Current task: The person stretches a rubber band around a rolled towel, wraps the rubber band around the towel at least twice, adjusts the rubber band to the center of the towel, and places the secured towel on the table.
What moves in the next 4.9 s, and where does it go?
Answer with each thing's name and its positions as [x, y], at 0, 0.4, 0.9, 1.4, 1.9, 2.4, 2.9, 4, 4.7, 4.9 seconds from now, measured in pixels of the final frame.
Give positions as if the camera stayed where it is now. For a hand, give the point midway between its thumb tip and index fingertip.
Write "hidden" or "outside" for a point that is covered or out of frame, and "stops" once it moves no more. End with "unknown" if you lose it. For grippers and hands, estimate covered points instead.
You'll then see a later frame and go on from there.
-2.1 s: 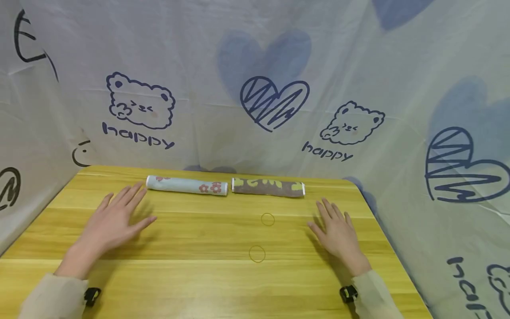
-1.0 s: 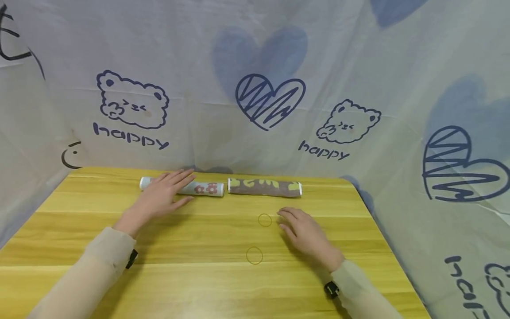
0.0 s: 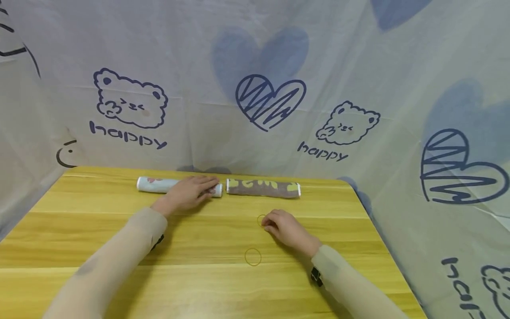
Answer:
light blue rolled towel with pink flowers: [175, 185] [175, 185] [170, 194] [171, 204] [199, 212] [205, 216] [209, 219] [212, 218] stops
thin yellow rubber band: [263, 221] [262, 221] [260, 223] [258, 212] [262, 191] [252, 191] [249, 195] stops
left hand: [216, 186] [218, 186] [216, 188] [212, 185] [232, 189] [240, 198] stops
right hand: [261, 223] [261, 222] [259, 219] [261, 206] [265, 190] [256, 190] [251, 193] stops

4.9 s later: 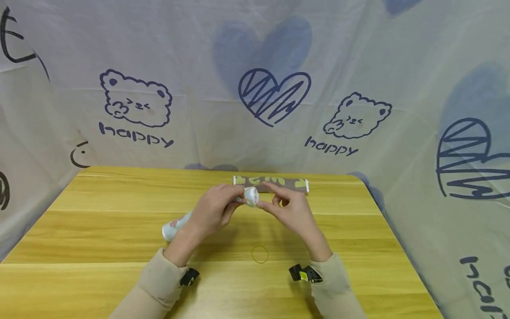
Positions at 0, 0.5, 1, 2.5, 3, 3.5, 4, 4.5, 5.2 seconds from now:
light blue rolled towel with pink flowers: [210, 214] [230, 212] [221, 217] [223, 224] [224, 216] [227, 204] [218, 210] [227, 212] [229, 223]
thin yellow rubber band: [254, 196] [250, 210] [233, 206] [235, 212] [237, 193] [254, 196] [256, 199] [261, 208] [255, 205]
left hand: [245, 197] [247, 200] [222, 178] [229, 181] [219, 180] [244, 195] [251, 207] [254, 216] [246, 205]
right hand: [258, 192] [249, 202] [237, 217] [234, 213] [246, 189] [254, 184] [254, 188] stops

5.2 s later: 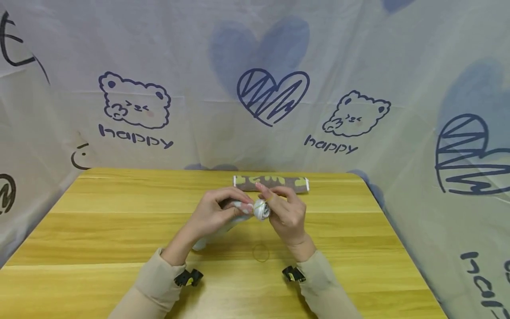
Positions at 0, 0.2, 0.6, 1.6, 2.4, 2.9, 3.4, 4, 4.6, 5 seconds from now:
light blue rolled towel with pink flowers: [230, 223] [228, 224] [225, 217] [222, 216] [219, 223] [219, 228] [220, 223] [223, 227] [233, 233] [230, 236]
left hand: [247, 206] [247, 208] [246, 213] [240, 204] [246, 207] [245, 212] [234, 193] [231, 183] [242, 189] [235, 186]
right hand: [257, 189] [257, 189] [253, 197] [252, 204] [266, 182] [264, 185] [249, 209] [239, 211] [259, 190] [240, 212]

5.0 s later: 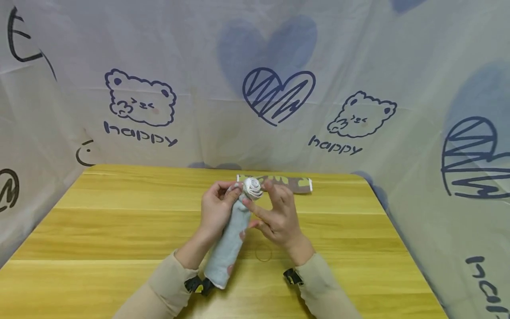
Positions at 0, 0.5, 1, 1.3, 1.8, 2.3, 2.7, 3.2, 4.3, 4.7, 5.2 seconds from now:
light blue rolled towel with pink flowers: [233, 235] [238, 229] [241, 226] [236, 234] [237, 233] [243, 219] [247, 221] [240, 226] [229, 217] [238, 227] [245, 242]
thin yellow rubber band: [253, 198] [256, 183] [258, 196] [256, 192] [242, 190] [246, 189] [254, 196] [258, 198] [264, 213] [262, 211] [260, 202]
left hand: [239, 186] [232, 183] [246, 184] [248, 191] [237, 183] [236, 182] [247, 187] [251, 195] [255, 211] [253, 208] [251, 201]
right hand: [245, 211] [256, 193] [255, 193] [255, 190] [243, 205] [255, 187] [255, 189] [258, 190] [264, 208] [266, 202] [262, 188]

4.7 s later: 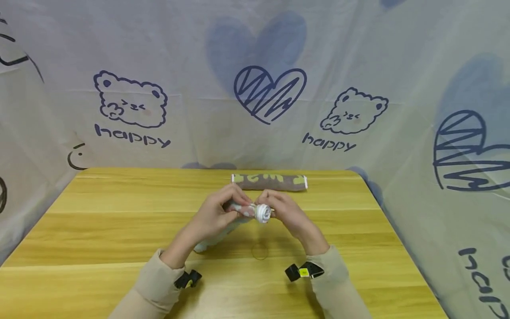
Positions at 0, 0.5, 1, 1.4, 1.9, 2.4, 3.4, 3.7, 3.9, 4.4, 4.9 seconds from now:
light blue rolled towel with pink flowers: [232, 226] [239, 241] [260, 255] [256, 251] [255, 248] [256, 252] [250, 252] [255, 242] [257, 245] [253, 254] [255, 246]
thin yellow rubber band: [257, 210] [254, 200] [251, 203] [246, 201] [243, 201] [243, 204] [241, 204] [242, 199] [241, 204] stops
left hand: [247, 207] [244, 200] [247, 195] [242, 194] [239, 193] [244, 194] [240, 191] [239, 190] [243, 193] [240, 195] [240, 190]
right hand: [260, 201] [255, 186] [254, 192] [250, 196] [246, 197] [246, 199] [243, 202] [246, 198] [244, 200] [244, 207] [239, 204]

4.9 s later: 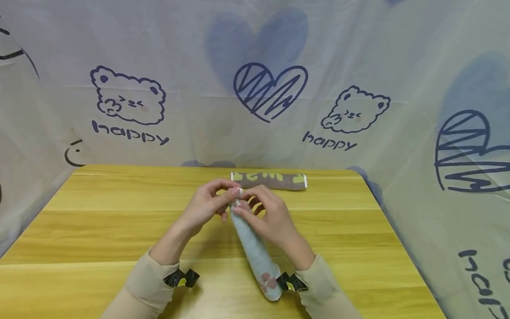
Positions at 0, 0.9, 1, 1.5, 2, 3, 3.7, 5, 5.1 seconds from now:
light blue rolled towel with pink flowers: [254, 246] [258, 240] [256, 242] [255, 253] [252, 252] [249, 255] [245, 255] [243, 248] [243, 248]
thin yellow rubber band: [237, 203] [233, 208] [232, 209] [235, 211] [233, 209] [233, 211] [230, 211] [232, 207] [231, 206]
left hand: [240, 189] [232, 200] [231, 200] [235, 201] [234, 200] [234, 203] [228, 199] [232, 194] [232, 193]

